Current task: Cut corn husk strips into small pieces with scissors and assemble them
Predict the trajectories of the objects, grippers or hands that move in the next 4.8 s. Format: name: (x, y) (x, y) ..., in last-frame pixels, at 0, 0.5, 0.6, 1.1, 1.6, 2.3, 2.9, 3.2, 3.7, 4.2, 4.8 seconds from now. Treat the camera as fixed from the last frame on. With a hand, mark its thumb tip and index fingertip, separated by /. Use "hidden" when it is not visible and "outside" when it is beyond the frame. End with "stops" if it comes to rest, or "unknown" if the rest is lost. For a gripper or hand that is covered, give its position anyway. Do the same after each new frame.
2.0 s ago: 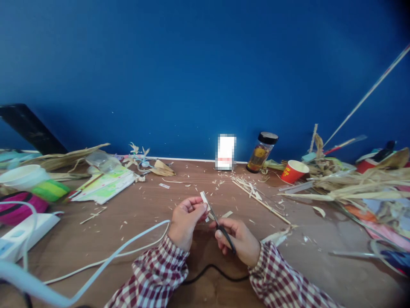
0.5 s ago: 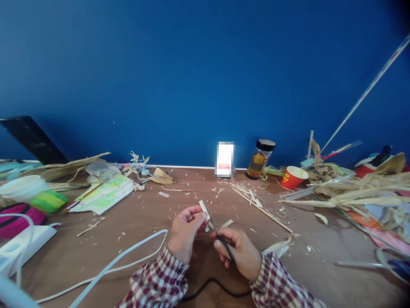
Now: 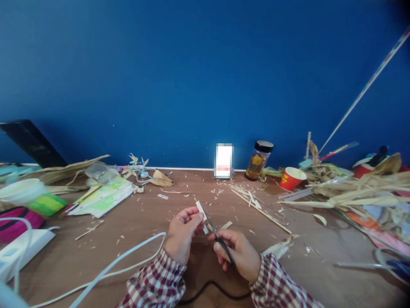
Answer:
black-handled scissors: (217, 237) (233, 222) (233, 222) (246, 209) (239, 217) (236, 218) (220, 237) stops
small pale corn husk strip: (201, 211) (220, 232) (220, 233) (214, 224) (182, 214) stops
small pale corn husk strip: hidden (185, 223) (185, 223) (185, 223) (185, 223) (188, 223) (204, 212) stops
left hand: (206, 214)/(201, 210) (223, 234)/(222, 231) (224, 236)/(223, 234) (217, 229)/(214, 224) (177, 210)/(180, 206) (181, 221)/(183, 223) (203, 213)/(201, 214) (207, 215)/(204, 217) stops
right hand: (213, 244)/(209, 241) (223, 228)/(227, 204) (223, 228)/(225, 208) (236, 215)/(240, 202) (233, 219)/(237, 203) (230, 221)/(233, 207) (216, 243)/(211, 235) (215, 245)/(208, 243) stops

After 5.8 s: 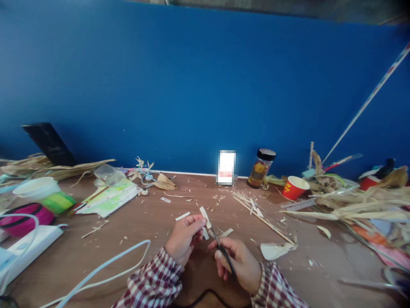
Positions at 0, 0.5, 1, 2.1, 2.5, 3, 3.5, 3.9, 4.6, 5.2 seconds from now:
black-handled scissors: (219, 246) (219, 246) (218, 246) (220, 246) (219, 246) (219, 245) (236, 230) (232, 232) (229, 232) (221, 246)
small pale corn husk strip: (205, 216) (205, 217) (204, 218) (208, 222) (207, 222) (207, 223) (216, 229) (214, 231) (212, 225) (205, 215)
left hand: (208, 218)/(206, 222) (208, 219)/(206, 222) (206, 217)/(204, 220) (210, 220)/(207, 227) (209, 220)/(208, 227) (209, 220)/(207, 227) (218, 232)/(214, 233) (217, 231)/(215, 224) (215, 225)/(212, 228) (208, 220)/(205, 218)
right hand: (214, 251)/(209, 250) (214, 251)/(209, 250) (213, 252)/(209, 251) (214, 252)/(209, 251) (214, 251)/(209, 251) (214, 251)/(210, 253) (223, 236)/(225, 222) (220, 240)/(222, 226) (219, 240)/(219, 230) (216, 254)/(209, 246)

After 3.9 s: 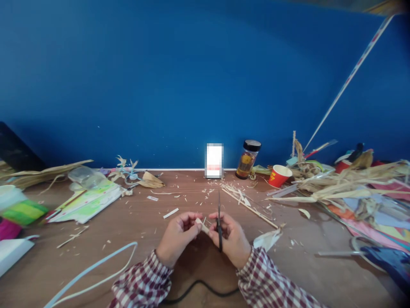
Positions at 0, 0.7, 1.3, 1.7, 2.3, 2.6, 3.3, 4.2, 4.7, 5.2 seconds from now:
black-handled scissors: (219, 223) (216, 224) (208, 239) stops
small pale corn husk strip: (202, 225) (200, 219) (191, 210) stops
left hand: (204, 224)/(202, 218) (202, 219)/(200, 222) (195, 214)/(192, 213) stops
right hand: (207, 232)/(210, 219) (206, 233)/(207, 223) (203, 247)/(198, 239) (203, 245)/(198, 241) stops

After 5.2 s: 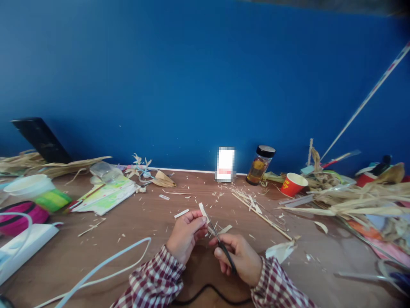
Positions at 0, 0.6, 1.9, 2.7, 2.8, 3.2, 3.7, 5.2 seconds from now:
black-handled scissors: (220, 243) (220, 243) (220, 243) (220, 242) (220, 242) (220, 242) (225, 234) (231, 229)
small pale corn husk strip: (204, 213) (204, 215) (205, 217) (208, 221) (208, 221) (208, 221) (187, 211) (180, 206)
left hand: (208, 218)/(205, 216) (207, 214)/(205, 218) (206, 213)/(204, 216) (210, 216)/(207, 221) (210, 216)/(207, 221) (209, 216)/(207, 221) (190, 207)/(187, 209) (201, 227)/(203, 229)
right hand: (214, 249)/(210, 247) (214, 250)/(210, 247) (214, 250)/(210, 247) (214, 249)/(210, 247) (214, 249)/(210, 247) (214, 248)/(211, 249) (219, 237)/(214, 232) (224, 230)/(220, 225)

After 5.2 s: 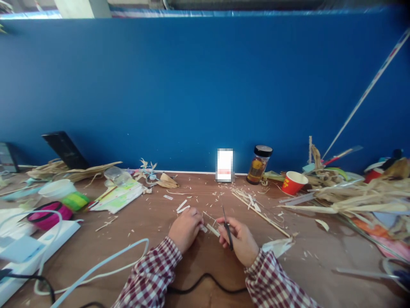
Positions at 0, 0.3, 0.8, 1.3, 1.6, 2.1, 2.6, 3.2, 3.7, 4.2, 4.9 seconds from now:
black-handled scissors: (227, 225) (226, 225) (226, 225) (231, 223) (229, 223) (231, 222) (228, 223) (218, 235) stops
small pale corn husk strip: (203, 228) (203, 226) (212, 223) (219, 219) (213, 221) (217, 219) (211, 213) (204, 207) stops
left hand: (201, 224)/(203, 226) (201, 223)/(203, 225) (211, 222)/(212, 221) (221, 221)/(220, 224) (217, 220)/(216, 226) (220, 223)/(219, 226) (213, 216)/(213, 219) (207, 211)/(206, 213) stops
right hand: (220, 226)/(217, 222) (218, 227)/(217, 223) (214, 233)/(218, 218) (218, 228)/(222, 217) (217, 229)/(220, 219) (218, 228)/(223, 218) (220, 225)/(219, 219) (215, 240)/(209, 236) stops

